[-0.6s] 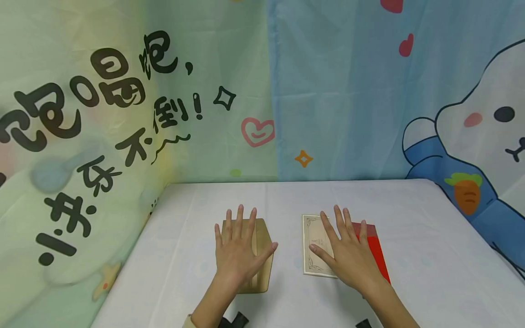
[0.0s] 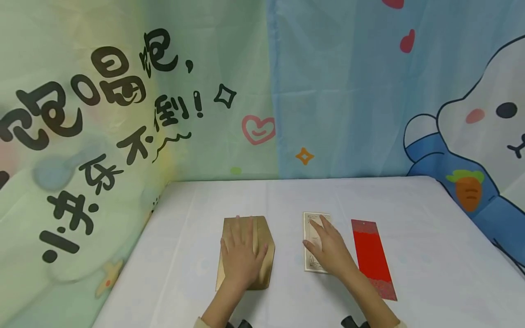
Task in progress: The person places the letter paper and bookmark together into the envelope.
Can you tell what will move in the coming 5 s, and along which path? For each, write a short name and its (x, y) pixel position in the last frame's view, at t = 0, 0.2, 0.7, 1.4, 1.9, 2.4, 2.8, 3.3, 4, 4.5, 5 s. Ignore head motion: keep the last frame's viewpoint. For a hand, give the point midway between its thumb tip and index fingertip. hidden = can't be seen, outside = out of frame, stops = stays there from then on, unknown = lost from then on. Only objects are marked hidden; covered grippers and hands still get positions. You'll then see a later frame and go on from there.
gold envelope: (245, 252) (245, 253) (259, 251) (261, 251) (260, 251) (261, 251) (261, 249) (262, 251) (261, 251) stops
left hand: (269, 228) (271, 242) (285, 246) (269, 239) unknown
right hand: (316, 230) (311, 239) (316, 246) (289, 240) (286, 242) (283, 241) (286, 239) (283, 241) (283, 243) (283, 243) (316, 230)

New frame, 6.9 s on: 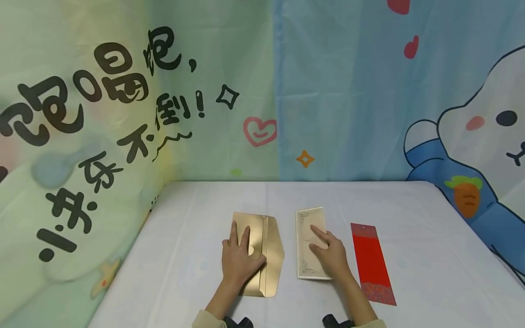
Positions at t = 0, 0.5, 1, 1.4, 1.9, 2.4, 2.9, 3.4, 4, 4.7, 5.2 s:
cream letter paper: (313, 243) (281, 252) (277, 255) (270, 255) (268, 256) (267, 255) (265, 254) (264, 254) (265, 253) hidden hidden
right hand: (319, 232) (295, 239) (288, 243) (281, 246) (276, 249) stops

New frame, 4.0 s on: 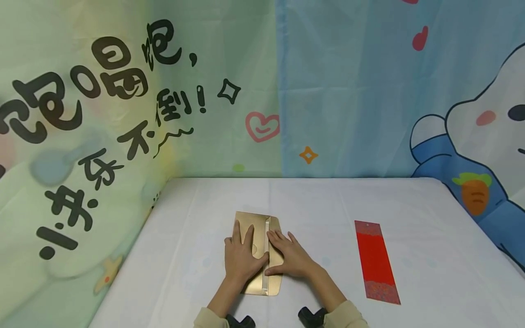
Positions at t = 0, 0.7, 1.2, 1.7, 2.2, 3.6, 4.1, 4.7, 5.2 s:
red bookmark: (377, 261) (377, 261) (377, 261) (377, 261) (377, 261) (374, 258) (371, 256) (337, 245) (280, 251)

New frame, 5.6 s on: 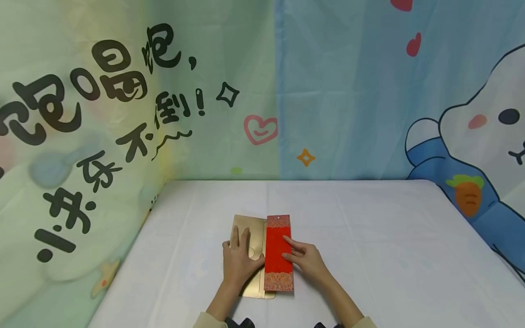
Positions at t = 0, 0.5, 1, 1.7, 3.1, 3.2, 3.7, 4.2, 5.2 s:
red bookmark: (279, 252) (279, 254) (280, 256) (279, 254) (269, 255) (268, 256) (266, 255) stops
right hand: (293, 242) (293, 243) (292, 246) (292, 244) (279, 248) (279, 249) (277, 253) (274, 254) unknown

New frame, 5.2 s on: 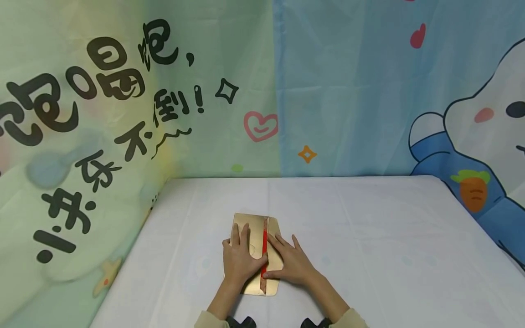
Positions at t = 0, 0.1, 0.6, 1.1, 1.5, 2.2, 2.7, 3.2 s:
red bookmark: (264, 252) (264, 252) (264, 253) (264, 254) (264, 272) hidden hidden hidden
left hand: (267, 235) (267, 236) (268, 236) (269, 238) (269, 238) (273, 245) stops

